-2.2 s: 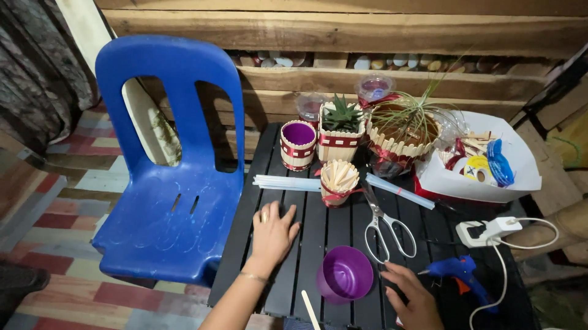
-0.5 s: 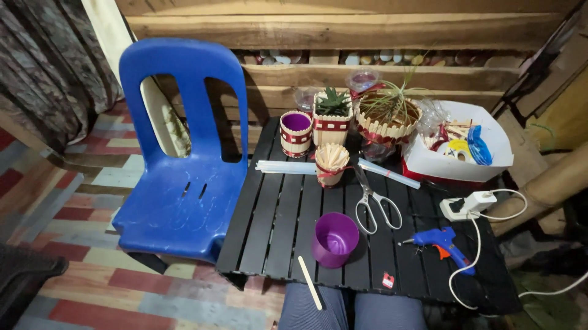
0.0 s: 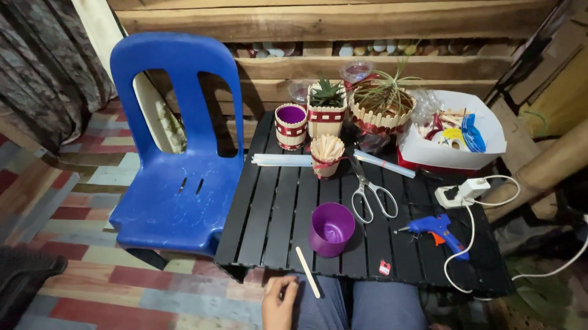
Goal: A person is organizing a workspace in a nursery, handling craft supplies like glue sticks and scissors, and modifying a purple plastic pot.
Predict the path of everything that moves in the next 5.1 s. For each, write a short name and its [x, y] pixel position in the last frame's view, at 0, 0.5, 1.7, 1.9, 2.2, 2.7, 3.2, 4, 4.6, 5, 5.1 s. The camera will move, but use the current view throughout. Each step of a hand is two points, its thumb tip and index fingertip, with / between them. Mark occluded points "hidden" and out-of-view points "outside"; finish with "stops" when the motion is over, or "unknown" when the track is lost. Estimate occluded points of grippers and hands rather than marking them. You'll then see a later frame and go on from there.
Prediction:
purple plastic pot: [332, 229] [332, 229] [332, 229] [332, 229] [320, 214] [312, 221] [309, 216] [319, 203] [337, 204] [342, 206] [341, 206]
wooden popsicle stick: [308, 272] [332, 290] [362, 263] [372, 251] [362, 228] [355, 234] [348, 230] [349, 213] [352, 211] [355, 216] [355, 216]
left hand: [295, 285]/[297, 282] [333, 301]/[335, 307] [337, 273]/[320, 247] [349, 254]/[301, 208] [330, 227]/[305, 202] [310, 233]/[298, 203] [307, 229]/[299, 209] [317, 215]/[308, 195] [337, 217]/[325, 194] [344, 219]/[331, 195] [344, 219]/[331, 195]

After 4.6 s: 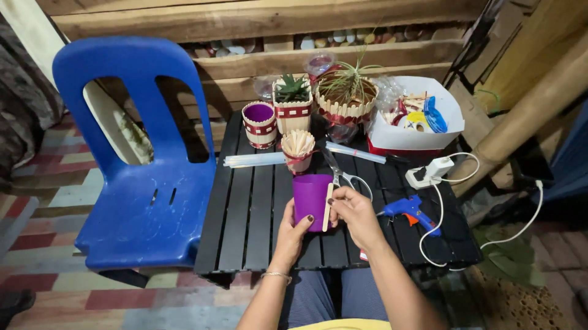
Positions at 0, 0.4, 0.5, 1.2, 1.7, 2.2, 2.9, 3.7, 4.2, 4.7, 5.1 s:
purple plastic pot: [311, 202] [316, 203] [316, 203] [316, 202] [319, 205] [320, 206] [319, 203] [317, 202] [284, 197] [279, 212] [300, 223]
wooden popsicle stick: [327, 207] [332, 210] [332, 210] [328, 205] [323, 207] [325, 205] [327, 205] [332, 203] [342, 215] [336, 228] [336, 228]
left hand: [312, 215]/[299, 193] [319, 217]/[305, 193] [319, 216]/[305, 193] [325, 221]/[307, 196] [328, 226]/[308, 198] [328, 225]/[309, 197] [330, 230]/[305, 193] [323, 227]/[301, 193] [269, 208]/[275, 196] [266, 231]/[269, 210] [292, 249]/[275, 212]
right hand: [331, 203]/[330, 199] [333, 206]/[333, 201] [333, 205]/[333, 201] [329, 203]/[329, 198] [327, 195]/[327, 179] [326, 193]/[325, 182] [327, 197]/[331, 174] [338, 194]/[337, 187] [344, 198]/[338, 191] [342, 200]/[348, 182] [344, 203]/[357, 184]

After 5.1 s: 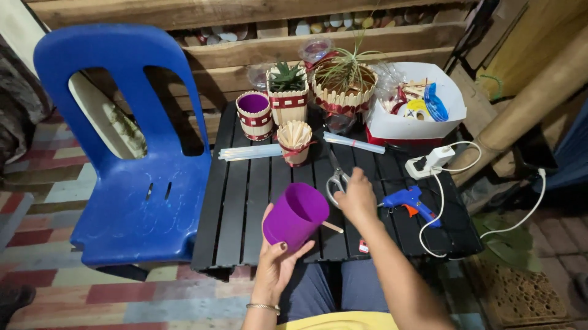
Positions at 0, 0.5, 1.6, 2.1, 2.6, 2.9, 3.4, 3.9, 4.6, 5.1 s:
purple plastic pot: [296, 216] [298, 226] [297, 239] [293, 244] [293, 245] [294, 245] [292, 244] [293, 241] [290, 232] [280, 236]
silver metal scissors: [338, 175] [376, 253] [345, 257] [344, 253] [342, 253] [344, 252] [338, 255] [340, 255] [368, 229] [329, 252]
left hand: [288, 243]/[271, 206] [291, 256]/[266, 214] [284, 266]/[265, 228] [278, 273]/[262, 235] [277, 271]/[266, 233] [278, 271]/[267, 233] [273, 266]/[266, 232] [273, 261]/[272, 231] [265, 242]/[263, 209] [253, 248]/[250, 210]
right hand: [341, 194]/[354, 175] [361, 260]/[362, 224] [336, 271]/[348, 246] [332, 269]/[346, 247] [335, 262]/[350, 249] [338, 259]/[350, 248] [336, 260]/[352, 249] [338, 257]/[358, 250] [385, 232]/[374, 228] [351, 270]/[362, 243]

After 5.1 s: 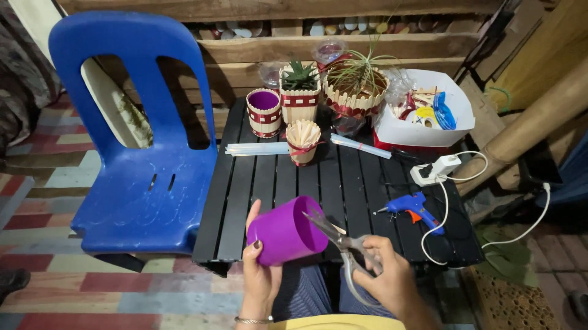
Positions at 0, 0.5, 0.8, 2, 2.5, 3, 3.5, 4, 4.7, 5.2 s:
purple plastic pot: [287, 231] [313, 249] [305, 274] [285, 229] [287, 230] [288, 230] [286, 229] [286, 229] [292, 231] [297, 237]
silver metal scissors: [346, 246] [365, 253] [375, 246] [343, 248] [344, 245] [346, 244] [346, 245] [346, 247] [363, 250] [354, 250]
left hand: [259, 242]/[257, 204] [278, 252]/[284, 209] [267, 257]/[295, 206] [265, 247]/[254, 205] [262, 247]/[258, 210] [261, 245]/[261, 211] [259, 242]/[264, 211] [259, 239]/[267, 212] [263, 234]/[268, 208] [267, 241]/[273, 215]
right hand: [353, 271]/[365, 244] [351, 272]/[367, 235] [364, 266]/[379, 243] [333, 270]/[351, 265] [336, 267]/[352, 263] [336, 267]/[357, 262] [337, 269]/[357, 262] [341, 268]/[357, 265] [343, 277]/[359, 242] [332, 268]/[353, 246]

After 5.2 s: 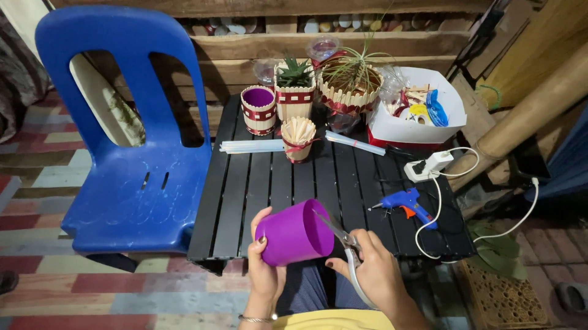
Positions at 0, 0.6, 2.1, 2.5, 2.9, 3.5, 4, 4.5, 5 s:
left hand: [264, 238]/[270, 212] [268, 239]/[276, 215] [263, 241]/[276, 221] [264, 239]/[280, 222] [263, 236]/[281, 220] [260, 231]/[265, 209] [261, 237]/[270, 213] [262, 235]/[277, 217] [261, 232]/[277, 216]
right hand: [329, 263]/[350, 242] [334, 255]/[353, 247] [327, 260]/[349, 238] [332, 250]/[352, 243] [334, 251]/[354, 242] [327, 258]/[352, 250] [323, 252]/[343, 237] stops

